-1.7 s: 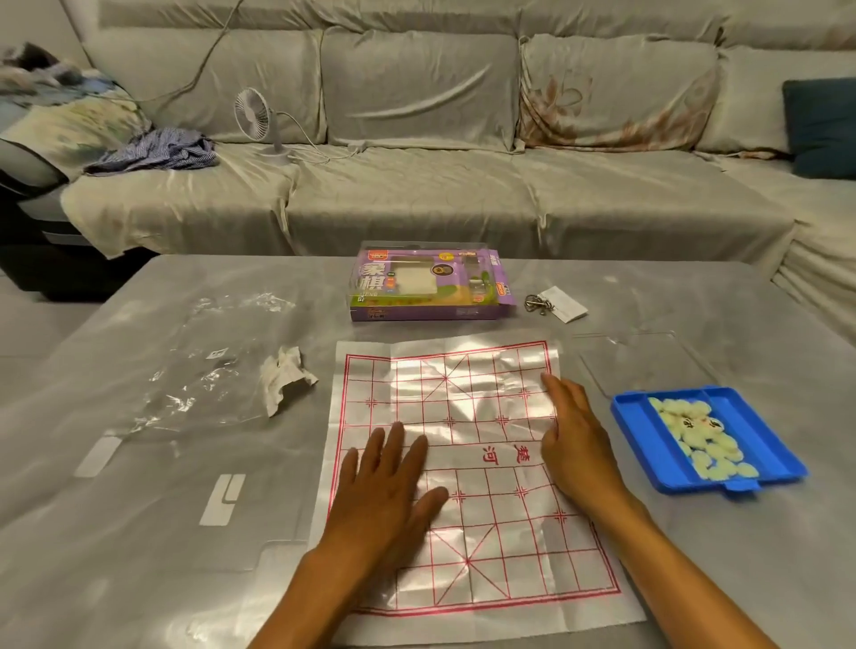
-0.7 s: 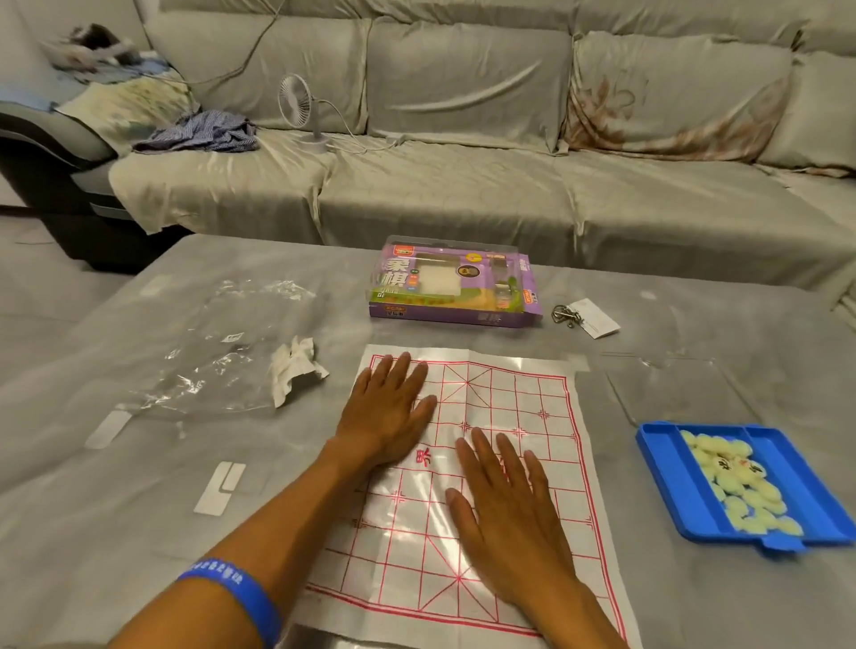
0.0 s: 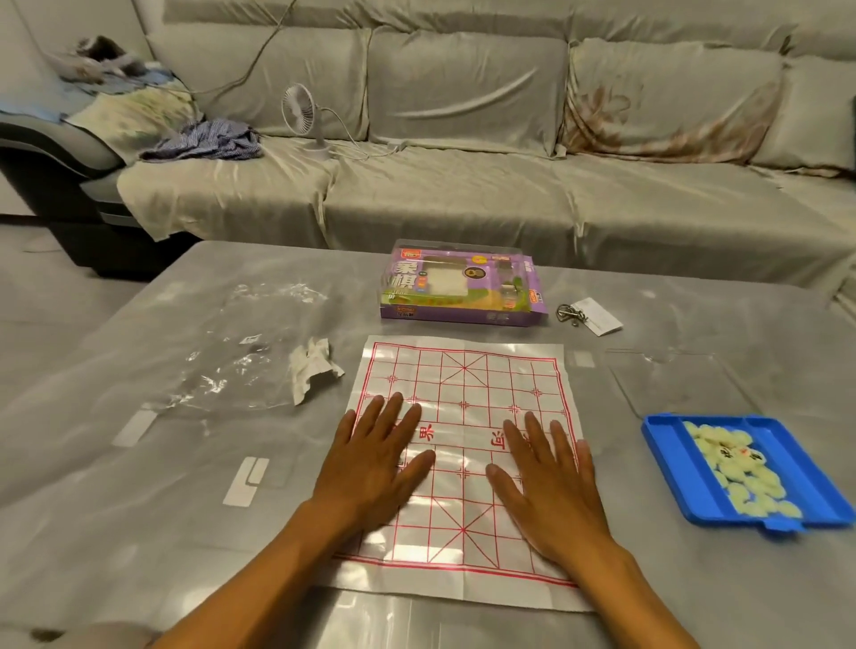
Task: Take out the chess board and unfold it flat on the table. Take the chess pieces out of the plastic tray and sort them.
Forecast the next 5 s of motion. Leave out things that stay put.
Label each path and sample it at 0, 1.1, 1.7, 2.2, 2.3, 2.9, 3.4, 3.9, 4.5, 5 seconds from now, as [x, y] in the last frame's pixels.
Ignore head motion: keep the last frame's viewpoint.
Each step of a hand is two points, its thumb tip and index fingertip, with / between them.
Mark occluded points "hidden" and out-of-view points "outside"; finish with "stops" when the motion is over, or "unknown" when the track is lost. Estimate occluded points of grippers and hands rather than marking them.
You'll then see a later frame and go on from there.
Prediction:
white paper chess board with red grid: [463, 444] [447, 435] stops
blue plastic tray with clear lid: [744, 470] [744, 470] [727, 464] [577, 458] [559, 465] [495, 476] [491, 476] stops
pair of pale round chess pieces: hidden hidden hidden hidden hidden hidden hidden hidden [492, 464] [647, 420]
left hand: [431, 452]/[420, 397] [501, 513]/[494, 443] [518, 553]/[518, 481] [500, 533]/[503, 476] [476, 512]/[480, 465] [425, 557]/[410, 448] [433, 535]/[420, 444] [444, 524]/[430, 493] [446, 523]/[440, 482] [445, 508]/[445, 479]
right hand: [494, 476]/[512, 415] [645, 438]/[638, 416] [685, 475]/[665, 465] [526, 488]/[509, 467] [511, 497]/[493, 482] [450, 517]/[427, 496] [439, 516]/[430, 493] [496, 459]/[487, 441] [502, 476]/[478, 457] [628, 432]/[620, 416]

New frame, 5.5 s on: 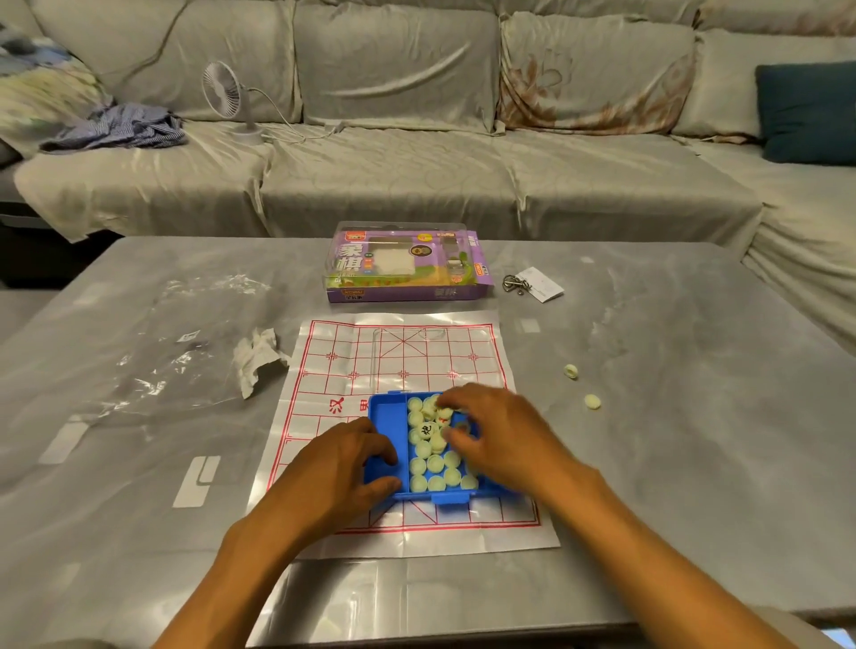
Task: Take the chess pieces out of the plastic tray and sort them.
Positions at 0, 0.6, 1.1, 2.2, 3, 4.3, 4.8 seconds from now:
pair of pale round chess pieces: hidden hidden [445, 442] [566, 407] [570, 408] stops
right hand: [441, 426]/[432, 391] [427, 457]/[406, 422] [438, 440]/[427, 435] [603, 394]/[599, 389] [559, 423]/[562, 409] [463, 461]/[432, 436] [448, 446]/[430, 435]

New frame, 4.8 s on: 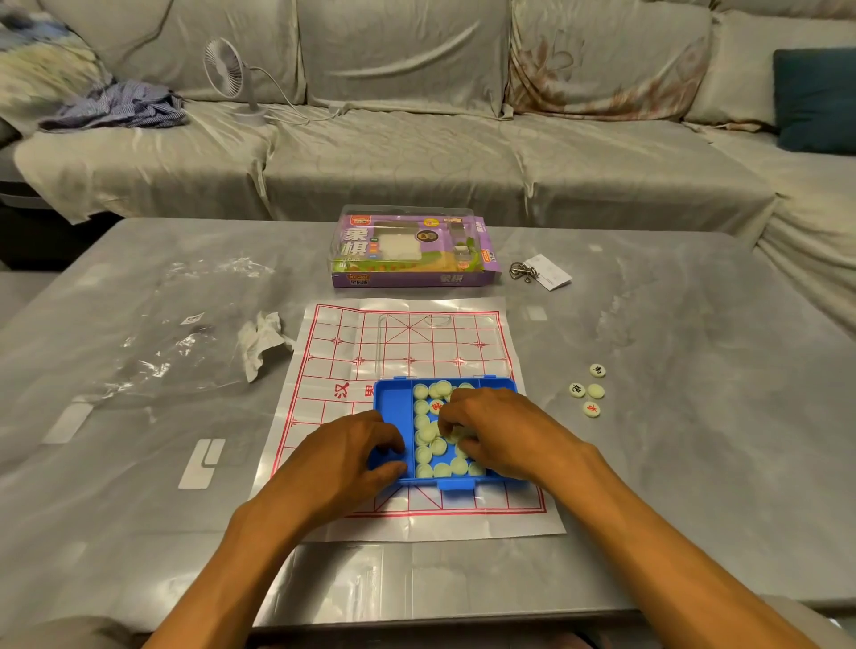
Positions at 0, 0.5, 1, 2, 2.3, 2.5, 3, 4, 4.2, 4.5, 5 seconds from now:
pair of pale round chess pieces: hidden [456, 435] [456, 434] [610, 387] [601, 408] stops
pair of pale round chess pieces: hidden hidden hidden hidden hidden hidden hidden [424, 445] [423, 440] [424, 444] [608, 382]
right hand: [455, 433]/[437, 422] [454, 445]/[439, 429] [451, 434]/[440, 415] [604, 392]/[605, 382] [588, 374]/[591, 364] [525, 380]/[521, 359] [427, 440]/[415, 403] [423, 444]/[409, 419] [425, 430]/[416, 424] [417, 437]/[418, 431] [601, 388]/[606, 393]

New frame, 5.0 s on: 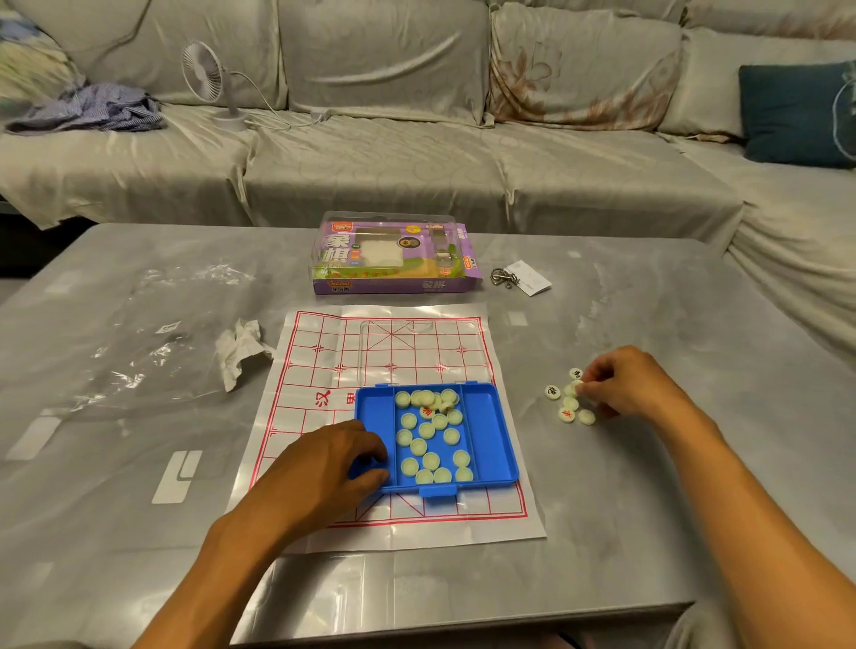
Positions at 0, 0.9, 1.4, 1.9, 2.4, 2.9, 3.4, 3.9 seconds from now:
pair of pale round chess pieces: [586, 385] [577, 400] stops
small bunch of pale chess pieces: hidden hidden hidden hidden [420, 458] [426, 438] stops
right hand: [579, 391]/[585, 396] [422, 459]/[406, 444] [423, 447]/[409, 437] [406, 451]/[392, 441] [414, 458]/[396, 439] [420, 440]/[404, 426] [435, 441]/[411, 426] [421, 438]/[408, 429]

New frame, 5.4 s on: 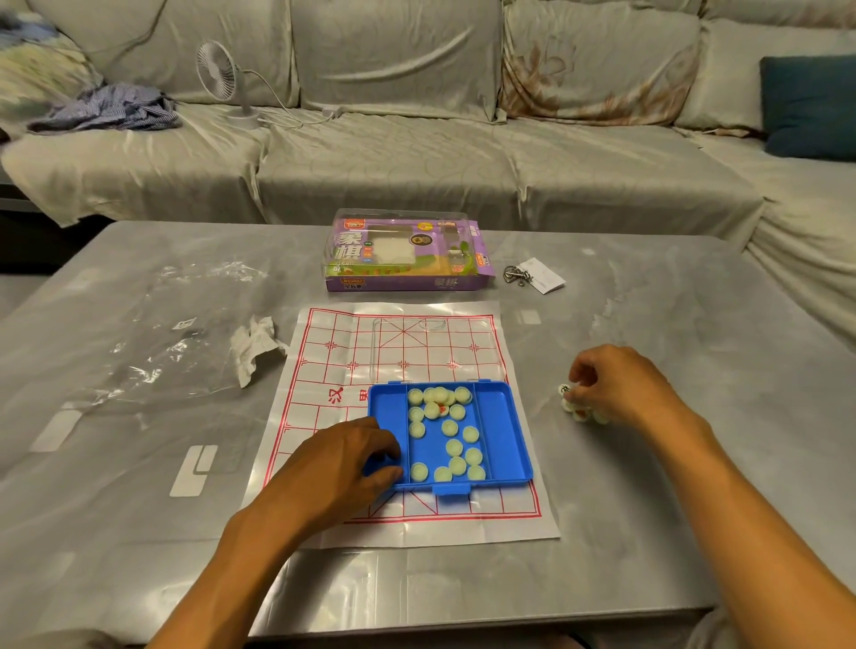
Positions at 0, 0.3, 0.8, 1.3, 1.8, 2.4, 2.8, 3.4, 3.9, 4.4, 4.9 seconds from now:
small bunch of pale chess pieces: hidden hidden hidden hidden hidden hidden [441, 451] [465, 446] [482, 408] [551, 382] [565, 395]
right hand: [562, 392]/[573, 384] [477, 431]/[461, 420] [465, 425]/[448, 417] [467, 436]/[454, 422] [457, 441]/[444, 424] [446, 428]/[446, 420] [433, 454]/[430, 444] [460, 447]/[450, 438] [488, 409]/[477, 397] [532, 391]/[538, 379] [446, 437]/[449, 433]

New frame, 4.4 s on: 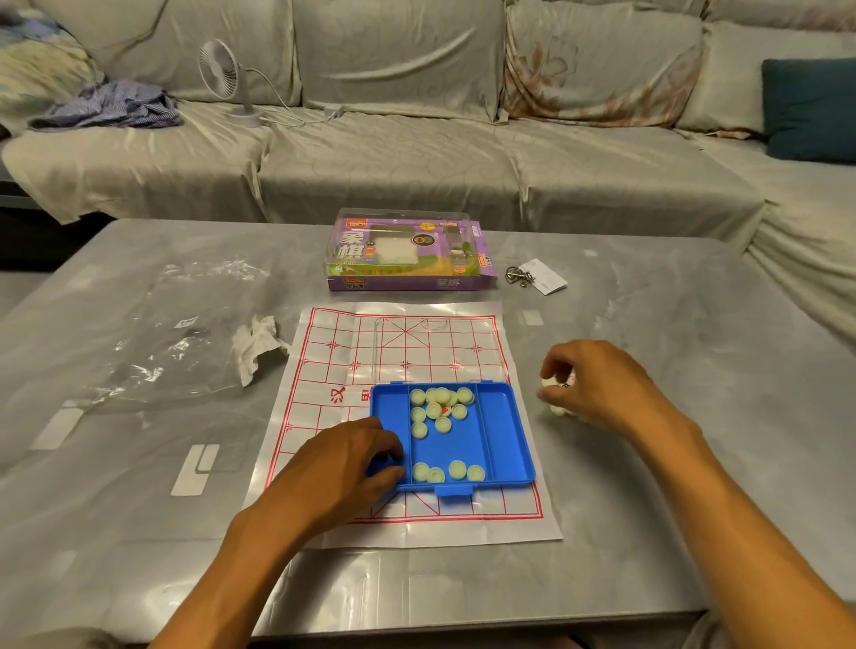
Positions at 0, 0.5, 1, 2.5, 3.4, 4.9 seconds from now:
small bunch of pale chess pieces: [554, 384] [568, 397] [568, 397] hidden hidden hidden
pair of pale round chess pieces: hidden [456, 442] [450, 443] hidden [534, 401] hidden
pair of pale round chess pieces: [428, 474] [428, 474] [428, 474] [428, 474] [435, 446] [538, 387]
right hand: [535, 393]/[541, 380] [449, 438]/[451, 434] [443, 447]/[434, 437] [477, 420]/[472, 414] [425, 438]/[439, 436] [520, 388]/[523, 375]

